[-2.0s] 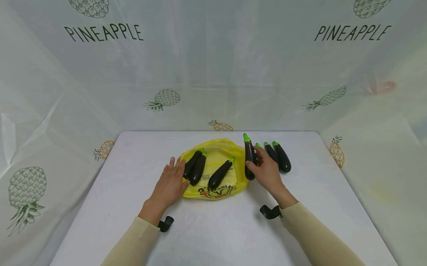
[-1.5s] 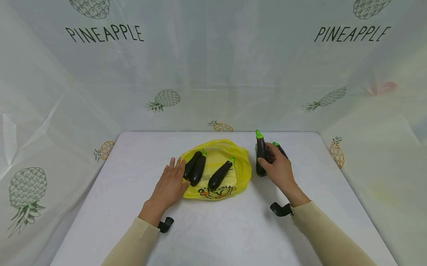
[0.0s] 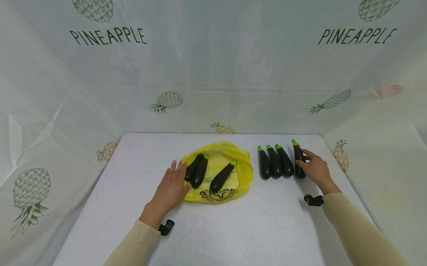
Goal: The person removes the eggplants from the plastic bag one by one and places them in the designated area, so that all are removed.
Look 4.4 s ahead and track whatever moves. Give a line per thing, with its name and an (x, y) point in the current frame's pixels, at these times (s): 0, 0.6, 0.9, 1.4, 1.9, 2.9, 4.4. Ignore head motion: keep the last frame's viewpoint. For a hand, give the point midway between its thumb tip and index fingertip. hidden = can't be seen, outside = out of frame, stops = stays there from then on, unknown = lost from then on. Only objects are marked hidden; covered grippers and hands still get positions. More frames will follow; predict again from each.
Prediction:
dark purple eggplant: (222, 177) (222, 177) (222, 177) (222, 177) (222, 177) (216, 174) (222, 169)
right hand: (304, 156) (302, 157) (304, 156) (297, 147) (255, 154) (218, 171) (223, 166)

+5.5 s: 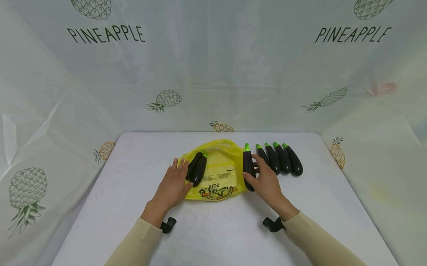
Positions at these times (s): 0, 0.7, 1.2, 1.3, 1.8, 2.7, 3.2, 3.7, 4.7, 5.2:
dark purple eggplant: (248, 168) (273, 187) (276, 195) (276, 195) (276, 197) (272, 196) (265, 194) stops
right hand: (250, 166) (275, 184) (278, 191) (278, 192) (278, 193) (277, 188) (274, 181) (242, 157) (203, 160) (201, 162)

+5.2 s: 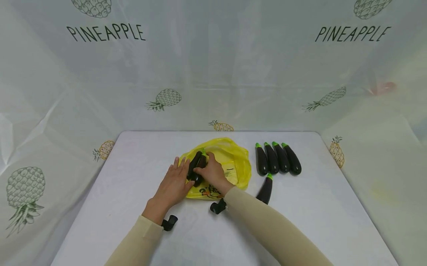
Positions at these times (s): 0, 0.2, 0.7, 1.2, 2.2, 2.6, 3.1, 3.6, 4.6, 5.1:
dark purple eggplant: (200, 168) (201, 169) (209, 170) (225, 166) (281, 183) (289, 192) stops
right hand: (201, 161) (204, 162) (209, 164) (226, 160) (287, 176) (293, 185) (291, 188) (290, 187) (249, 157) (239, 153)

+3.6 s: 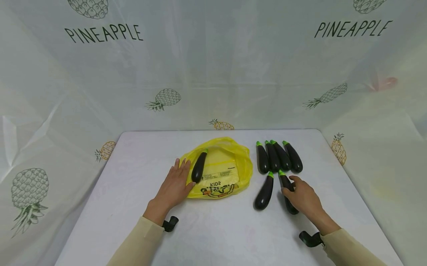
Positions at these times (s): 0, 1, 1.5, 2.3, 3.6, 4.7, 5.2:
dark purple eggplant: (199, 166) (199, 166) (199, 166) (200, 166) (217, 166) (261, 160) (278, 161)
right hand: (291, 186) (249, 156) (239, 152) (205, 156) (216, 159) (263, 154) (280, 155)

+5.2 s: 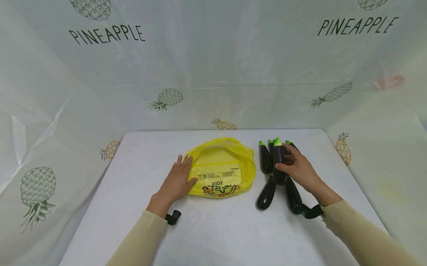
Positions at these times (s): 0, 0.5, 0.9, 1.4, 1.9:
dark purple eggplant: (279, 162) (299, 173) (306, 182) (307, 194) hidden
right hand: (283, 154) (300, 165) (307, 176) (306, 186) unknown

